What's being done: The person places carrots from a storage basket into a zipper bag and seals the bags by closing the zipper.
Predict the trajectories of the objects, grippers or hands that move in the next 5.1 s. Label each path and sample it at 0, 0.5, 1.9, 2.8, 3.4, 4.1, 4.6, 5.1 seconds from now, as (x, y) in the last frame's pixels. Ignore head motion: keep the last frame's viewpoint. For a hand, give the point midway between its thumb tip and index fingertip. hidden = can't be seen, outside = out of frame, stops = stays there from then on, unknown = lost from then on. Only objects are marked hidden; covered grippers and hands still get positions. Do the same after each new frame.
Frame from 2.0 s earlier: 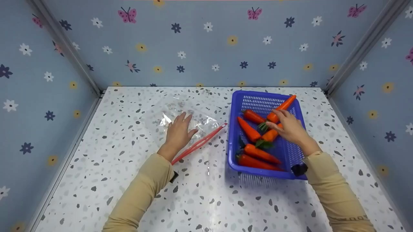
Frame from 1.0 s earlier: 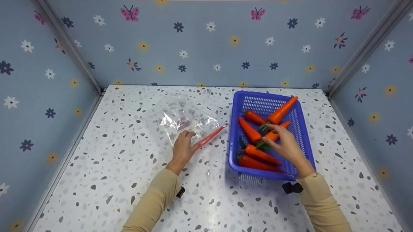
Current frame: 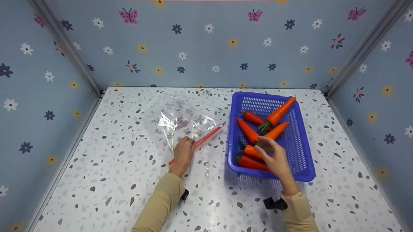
clear zipper bag with red seal: (183, 126) (183, 125) (193, 131) (199, 145) stops
left hand: (191, 140) (191, 140) (202, 136) (207, 133) stops
right hand: (252, 139) (247, 142) (234, 140) (231, 143) (235, 144) (246, 147) (253, 151) (253, 155)

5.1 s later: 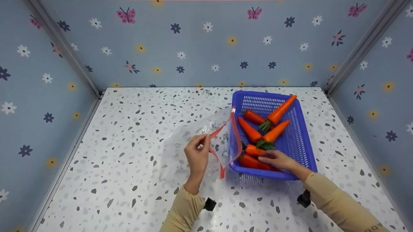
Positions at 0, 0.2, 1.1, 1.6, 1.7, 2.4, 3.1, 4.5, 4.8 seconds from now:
clear zipper bag with red seal: (200, 146) (200, 146) (200, 146) (200, 146) (200, 146) (200, 146) (201, 145) (208, 138) (208, 138)
red-orange carrot with short stem: (256, 164) (256, 164) (256, 165) (264, 157) (264, 156) (261, 155) (246, 144) (182, 165) (182, 166)
left hand: (205, 133) (205, 133) (205, 133) (205, 134) (205, 133) (206, 134) (208, 131) (204, 119) (204, 119)
right hand: (254, 155) (253, 157) (252, 163) (258, 152) (259, 151) (258, 149) (241, 138) (256, 105) (268, 100)

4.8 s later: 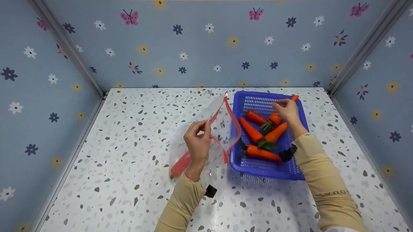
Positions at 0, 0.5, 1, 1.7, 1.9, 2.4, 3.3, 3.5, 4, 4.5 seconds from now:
long orange carrot with green stalks: (281, 112) (282, 111) (282, 111) (282, 111) (283, 111) (282, 105) (266, 101) (260, 107) (249, 123) (243, 133)
right hand: (270, 100) (281, 103) (281, 108) (271, 113) (271, 113) (275, 107) (260, 102) (254, 108) (247, 125) (241, 134)

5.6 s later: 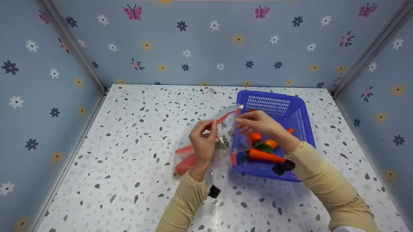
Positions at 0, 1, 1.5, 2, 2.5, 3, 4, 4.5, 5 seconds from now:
orange carrot with green leaves: (255, 136) (255, 136) (255, 136) (252, 131) (252, 133) (251, 134) (261, 128) (265, 135) (255, 142)
right hand: (231, 117) (246, 111) (250, 118) (251, 124) (250, 128) (247, 132) (256, 125) (262, 132) (253, 139)

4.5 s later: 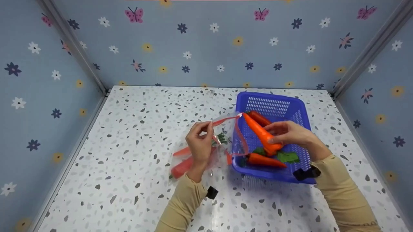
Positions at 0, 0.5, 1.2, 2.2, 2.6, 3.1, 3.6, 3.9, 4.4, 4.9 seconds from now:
orange carrot with green leaves: (264, 135) (254, 142) (234, 142) (199, 153) stops
right hand: (261, 133) (253, 140) (231, 137) (228, 130) (238, 133) (251, 143) (252, 152) (253, 153) (254, 153) (253, 159)

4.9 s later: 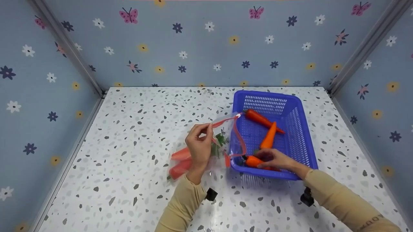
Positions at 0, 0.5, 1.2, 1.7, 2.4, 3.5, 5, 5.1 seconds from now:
orange carrot with dark green leaves: (262, 163) (263, 165) (266, 160) (274, 157) (269, 149) (237, 145) (223, 148) (223, 148)
right hand: (251, 158) (252, 161) (253, 154) (261, 151) (257, 142) (221, 137) (244, 102) (248, 102)

